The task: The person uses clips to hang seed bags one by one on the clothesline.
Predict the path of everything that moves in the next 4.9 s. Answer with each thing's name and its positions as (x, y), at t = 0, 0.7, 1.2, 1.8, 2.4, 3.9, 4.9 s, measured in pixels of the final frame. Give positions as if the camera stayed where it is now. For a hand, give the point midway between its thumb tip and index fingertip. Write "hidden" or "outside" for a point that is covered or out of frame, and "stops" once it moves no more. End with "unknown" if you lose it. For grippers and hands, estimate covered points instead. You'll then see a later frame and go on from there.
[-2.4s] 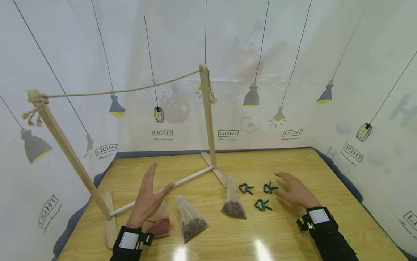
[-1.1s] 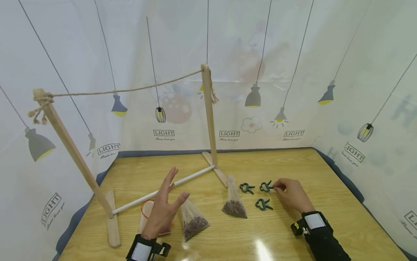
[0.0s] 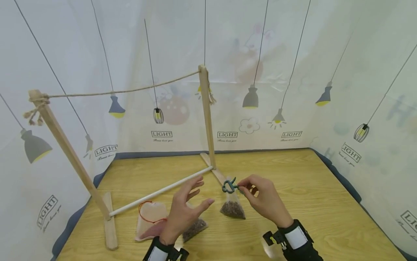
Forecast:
dark green plastic clip: (229, 186) (218, 192) (217, 191) (220, 189) (221, 191) (247, 161) (254, 158)
left hand: (209, 184) (218, 189) (219, 189) (219, 187) (221, 188) (201, 180) (227, 189)
right hand: (239, 184) (228, 190) (226, 189) (227, 180) (227, 183) (256, 157) (263, 155)

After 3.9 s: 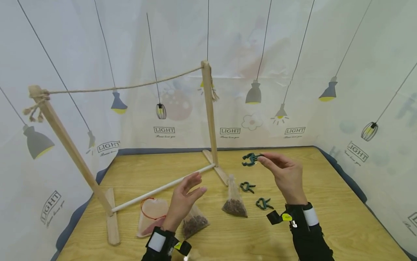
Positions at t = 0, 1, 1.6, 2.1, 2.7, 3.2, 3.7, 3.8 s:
dark green plastic clip: (250, 159) (257, 156) (258, 156) (258, 156) (254, 156) (245, 149) (218, 131) (211, 127)
mesh bag of brown seeds: (234, 201) (234, 201) (236, 201) (236, 204) (228, 198) (203, 173) (175, 153) (169, 151)
left hand: (203, 178) (229, 186) (233, 188) (235, 191) (227, 184) (201, 163) (173, 143) (167, 141)
right hand: (259, 156) (266, 153) (267, 152) (267, 153) (264, 153) (254, 146) (229, 128) (222, 124)

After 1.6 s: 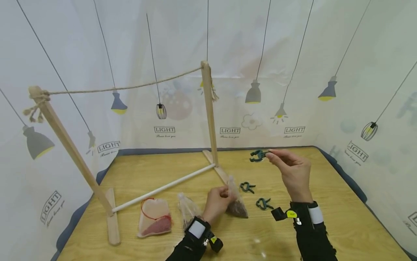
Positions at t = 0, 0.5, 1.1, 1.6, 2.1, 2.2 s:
dark green plastic clip: (257, 156) (258, 155) (254, 156) (245, 149) (218, 131) (211, 127)
mesh bag of brown seeds: (236, 201) (236, 203) (228, 198) (202, 173) (174, 153) (169, 151)
left hand: (233, 188) (235, 191) (227, 184) (201, 163) (172, 143) (167, 141)
right hand: (267, 152) (267, 152) (264, 153) (254, 146) (229, 128) (222, 124)

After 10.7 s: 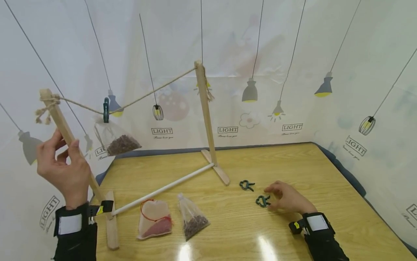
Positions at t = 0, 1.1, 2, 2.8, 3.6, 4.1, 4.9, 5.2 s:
dark green plastic clip: (263, 201) (263, 199) (257, 183) (244, 169) (230, 168) (227, 170) (220, 171) (216, 163)
left hand: (77, 133) (76, 132) (73, 130) (132, 139) (188, 148) (215, 164) (220, 170) (214, 164)
right hand: (263, 196) (264, 197) (259, 181) (247, 168) (235, 168) (232, 170) (227, 169) (224, 157)

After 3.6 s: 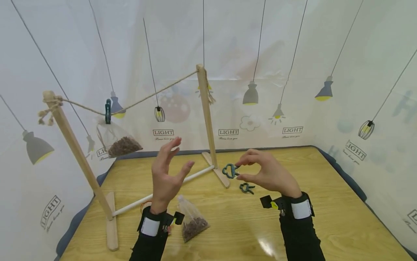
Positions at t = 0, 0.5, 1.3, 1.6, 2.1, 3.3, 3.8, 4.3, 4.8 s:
dark green plastic clip: (230, 171) (227, 172) (220, 173) (216, 166) (214, 158) (228, 151) (248, 143) stops
left hand: (188, 150) (215, 166) (220, 173) (215, 166) (212, 159) (194, 153) (178, 163) (184, 182) (187, 198)
right hand: (235, 171) (232, 172) (227, 172) (224, 159) (221, 154) (234, 149) (254, 143) stops

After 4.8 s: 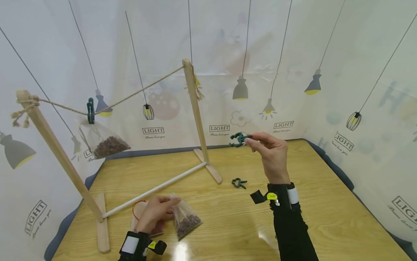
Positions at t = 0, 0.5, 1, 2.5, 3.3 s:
dark green plastic clip: (239, 139) (239, 138) (240, 139) (194, 106) (155, 80)
mesh bag of brown seeds: (186, 220) (186, 219) (187, 222) (171, 165) (153, 132)
left hand: (180, 196) (184, 204) (186, 208) (168, 152) (151, 120)
right hand: (247, 139) (247, 139) (247, 138) (205, 103) (164, 77)

